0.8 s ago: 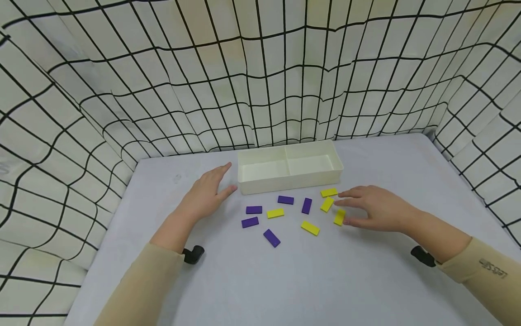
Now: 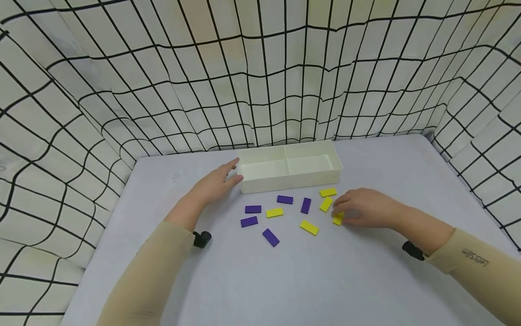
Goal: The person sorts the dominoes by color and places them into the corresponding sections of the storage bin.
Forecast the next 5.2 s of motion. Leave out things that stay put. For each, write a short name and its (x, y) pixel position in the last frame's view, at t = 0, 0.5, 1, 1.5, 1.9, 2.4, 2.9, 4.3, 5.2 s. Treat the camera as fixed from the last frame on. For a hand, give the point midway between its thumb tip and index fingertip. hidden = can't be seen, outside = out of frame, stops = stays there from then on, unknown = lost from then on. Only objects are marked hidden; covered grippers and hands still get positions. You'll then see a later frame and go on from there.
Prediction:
yellow domino: (339, 218) (338, 218) (339, 219) (341, 219) (341, 219) (339, 207) (324, 185) (261, 172) (253, 176)
right hand: (328, 220) (327, 221) (327, 222) (327, 223) (327, 223) (324, 209) (309, 190) (249, 173) (243, 177)

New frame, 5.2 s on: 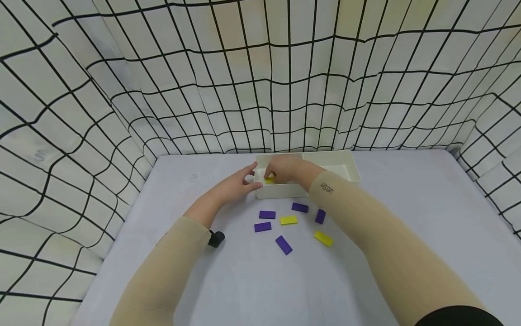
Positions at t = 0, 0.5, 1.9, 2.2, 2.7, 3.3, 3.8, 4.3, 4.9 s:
yellow domino: (345, 202) (345, 202) (345, 202) (346, 203) (345, 203) (345, 204) (351, 197) (336, 177) (304, 171)
right hand: (259, 180) (260, 176) (324, 210) (333, 210) (335, 208) (334, 208) (341, 200) (326, 180) (294, 173)

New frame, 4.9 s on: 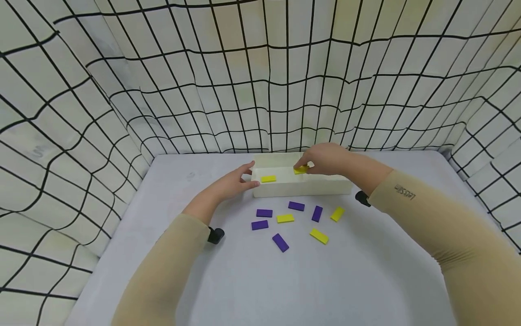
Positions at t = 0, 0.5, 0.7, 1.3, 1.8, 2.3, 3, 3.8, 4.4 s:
yellow domino: (301, 170) (284, 168) (283, 169) (284, 175) stops
right hand: (291, 172) (274, 170) (272, 171) (273, 173) (273, 172) (273, 169) (292, 177) (329, 208) (329, 215)

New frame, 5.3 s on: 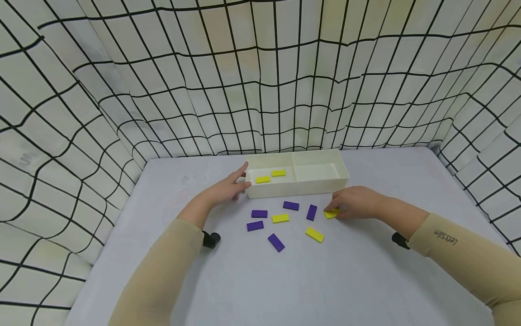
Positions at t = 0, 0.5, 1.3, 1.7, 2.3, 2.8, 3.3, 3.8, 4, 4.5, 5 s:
yellow domino: (332, 214) (330, 205) (318, 187) (307, 182) (284, 172) (268, 173) (267, 178) stops
right hand: (321, 217) (319, 208) (307, 189) (296, 184) (272, 175) (257, 175) (256, 178) (255, 179) (255, 177) (261, 172) (277, 184)

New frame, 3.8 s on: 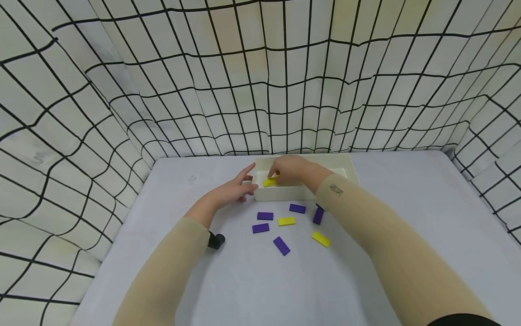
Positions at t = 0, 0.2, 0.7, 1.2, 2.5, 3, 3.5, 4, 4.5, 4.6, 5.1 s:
yellow domino: (321, 239) (321, 239) (321, 239) (321, 239) (319, 238) (320, 237) (321, 234) (321, 218) (314, 194) (312, 189) (296, 174)
right hand: (262, 180) (262, 178) (267, 173) (283, 186) (307, 240) (308, 239) (307, 238) (307, 221) (301, 196) (298, 191) (283, 176)

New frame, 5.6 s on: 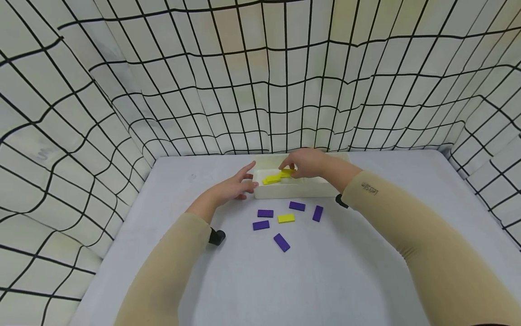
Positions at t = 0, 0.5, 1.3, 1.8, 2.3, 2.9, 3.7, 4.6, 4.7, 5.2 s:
right hand: (275, 174) (274, 174) (276, 174) (274, 173) (277, 176) (284, 185) (279, 209) (274, 220) stops

